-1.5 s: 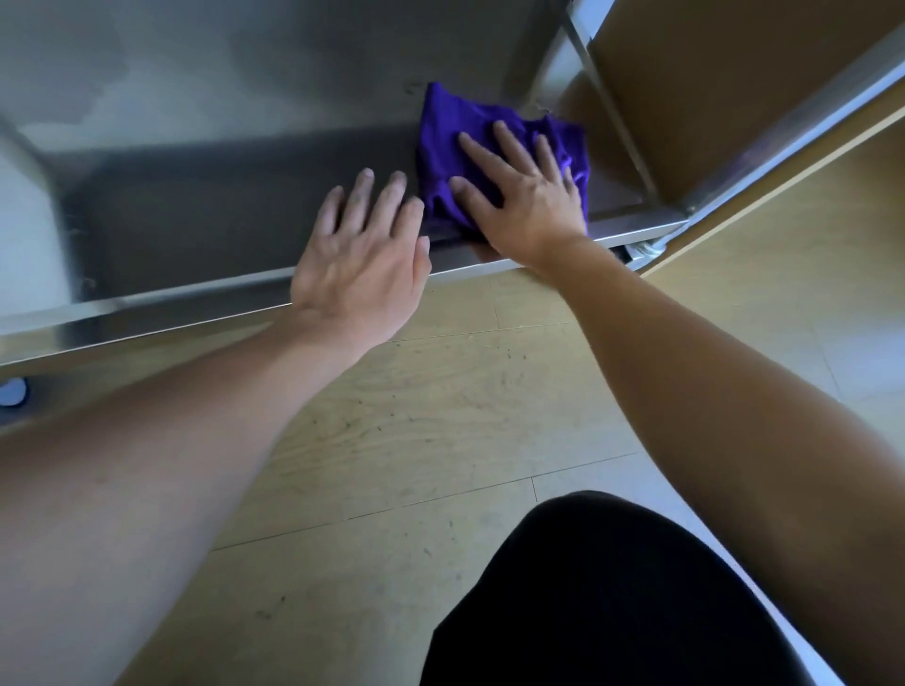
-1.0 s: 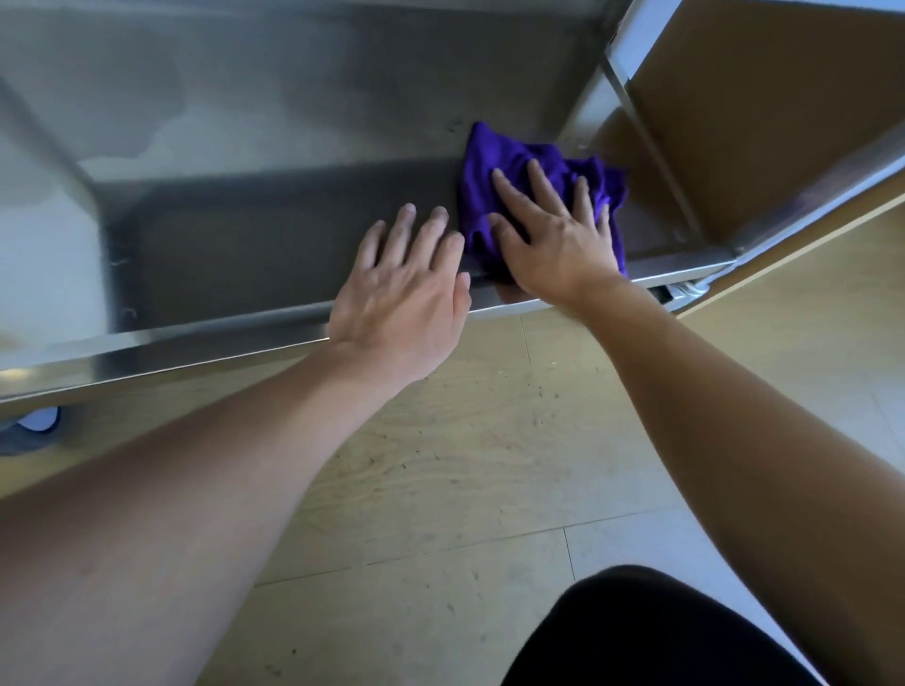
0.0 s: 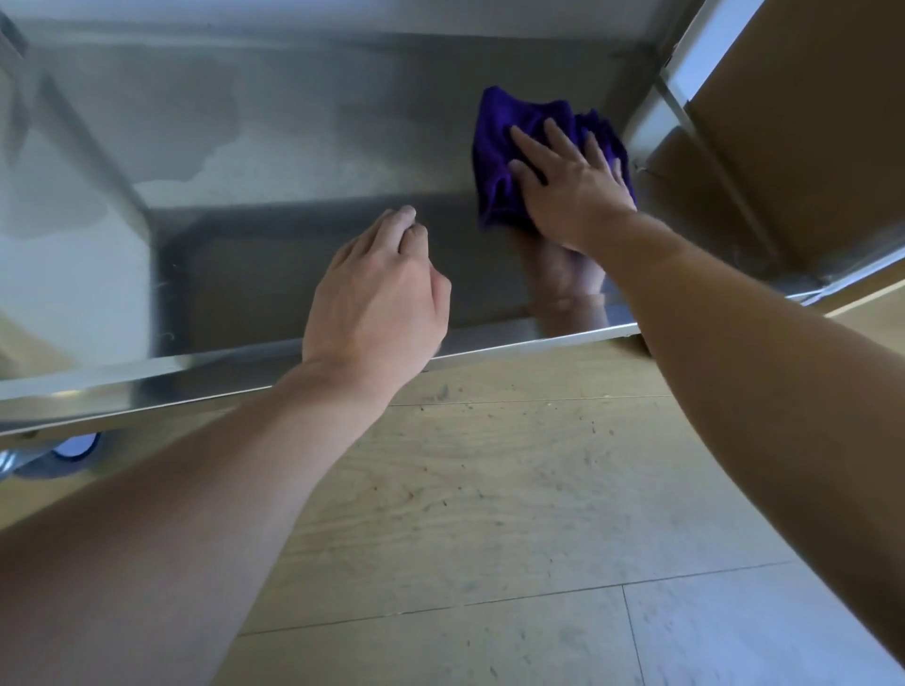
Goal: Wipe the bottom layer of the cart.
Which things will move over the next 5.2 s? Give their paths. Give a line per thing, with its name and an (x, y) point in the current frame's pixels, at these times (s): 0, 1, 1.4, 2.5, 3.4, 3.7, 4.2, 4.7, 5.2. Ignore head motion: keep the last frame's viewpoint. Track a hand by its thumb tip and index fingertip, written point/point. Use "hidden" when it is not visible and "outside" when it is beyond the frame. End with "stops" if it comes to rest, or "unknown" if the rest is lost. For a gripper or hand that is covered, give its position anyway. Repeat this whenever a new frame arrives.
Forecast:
purple rag: (549, 163) (604, 173) (626, 214) (550, 157) (622, 166) (515, 148) (663, 202) (680, 224) (523, 157)
left hand: (419, 261)/(413, 239) (459, 270)/(450, 256) (454, 271)/(447, 260) (464, 271)/(453, 260) (463, 271)/(453, 260) (466, 274)/(456, 262) (465, 267)/(452, 257) (467, 267)/(451, 259) (471, 276)/(457, 270)
right hand: (513, 162)/(516, 125) (560, 168)/(568, 134) (598, 225)/(602, 181) (514, 156)/(518, 118) (584, 163)/(593, 128) (468, 151)/(474, 110) (628, 205)/(638, 167) (633, 204)/(653, 173) (471, 152)/(479, 110)

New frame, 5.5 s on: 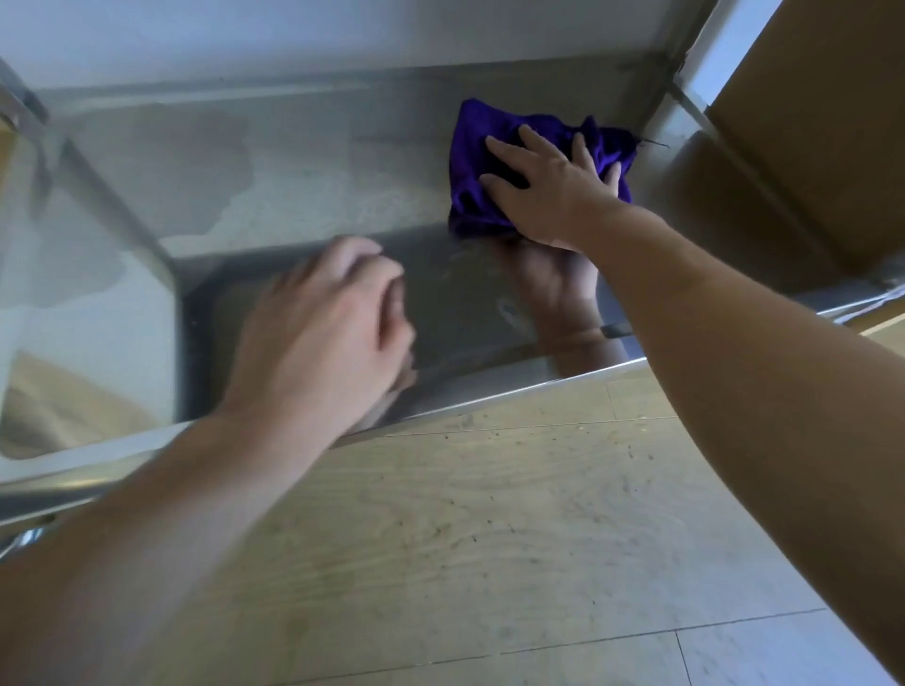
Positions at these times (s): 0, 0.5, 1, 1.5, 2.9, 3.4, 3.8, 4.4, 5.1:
purple rag: (537, 173) (443, 216) (605, 224) (501, 233) (498, 258) (485, 202) (487, 235) (484, 242) (474, 276)
left hand: (392, 299)/(391, 278) (342, 312)/(344, 289) (343, 319)/(347, 302) (344, 313)/(346, 301) (446, 280)/(442, 210) (406, 169)/(401, 103) (407, 254)/(384, 229) (401, 230)/(409, 206) (427, 267)/(413, 196)
right hand: (484, 174)/(491, 132) (387, 229)/(367, 182) (573, 240)/(565, 193) (449, 251)/(439, 200) (543, 260)/(541, 225) (571, 204)/(567, 164) (535, 199)/(551, 206) (532, 258)/(547, 227) (497, 278)/(507, 199)

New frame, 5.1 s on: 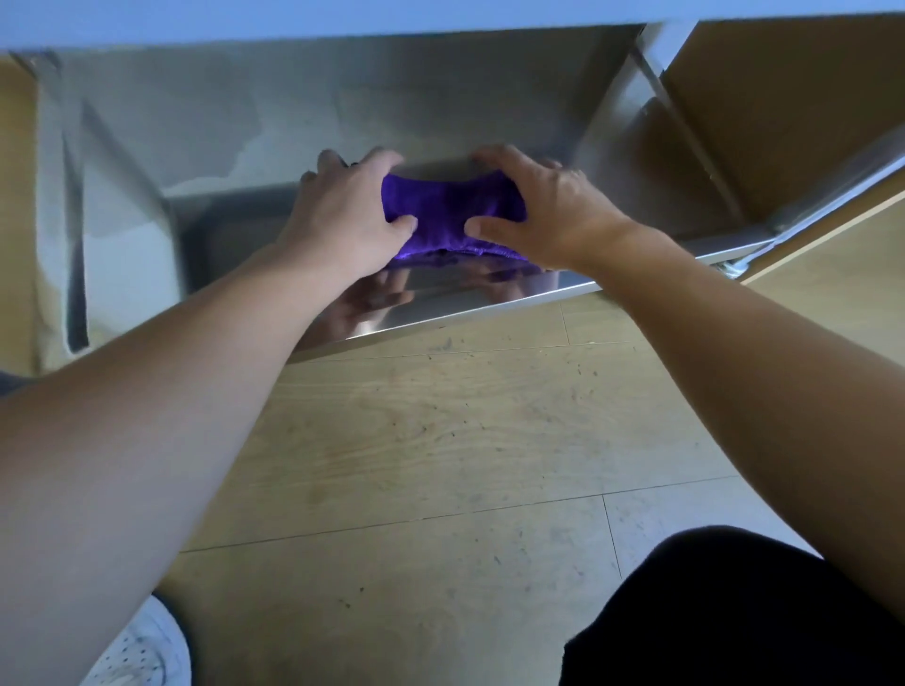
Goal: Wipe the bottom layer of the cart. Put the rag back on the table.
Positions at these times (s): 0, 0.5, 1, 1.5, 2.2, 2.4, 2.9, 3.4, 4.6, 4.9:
purple rag: (452, 218) (412, 230) (429, 248) hidden hidden hidden hidden hidden hidden hidden
left hand: (415, 209)/(403, 149) (390, 217)/(394, 170) (331, 267)/(336, 240) unknown
right hand: (471, 219)/(479, 154) (435, 234)/(431, 180) (432, 250)/(468, 232) unknown

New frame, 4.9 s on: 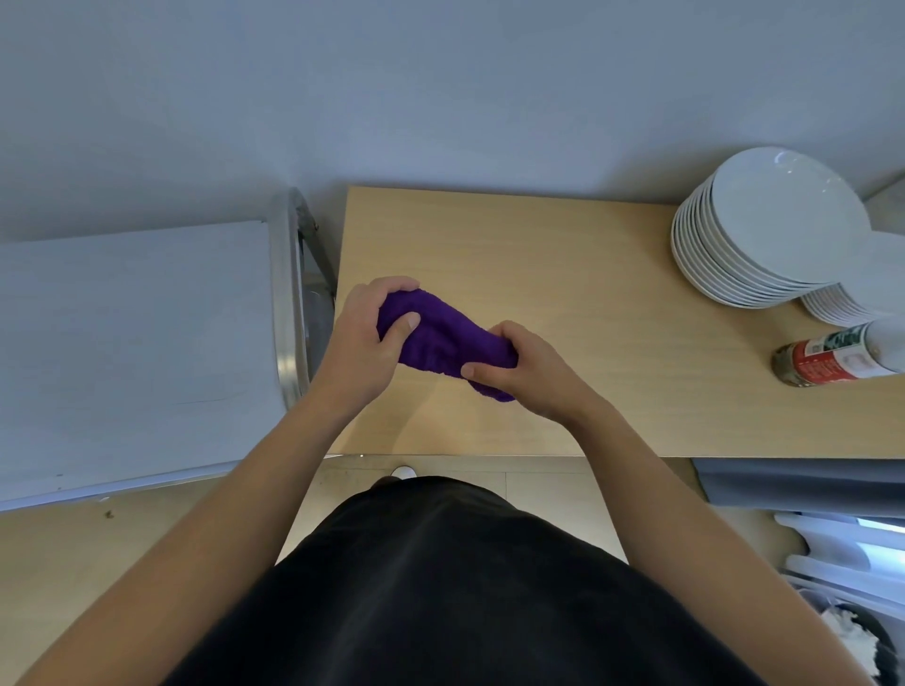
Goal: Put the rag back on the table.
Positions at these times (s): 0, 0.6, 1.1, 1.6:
purple rag: (445, 339) (426, 347) (426, 365) (425, 381)
left hand: (411, 312)/(415, 280) (381, 321)/(381, 288) (370, 340)/(368, 313) (387, 397)/(392, 366)
right hand: (463, 369)/(478, 348) (463, 360)/(480, 351) (462, 345)/(476, 332) (469, 377)/(471, 342)

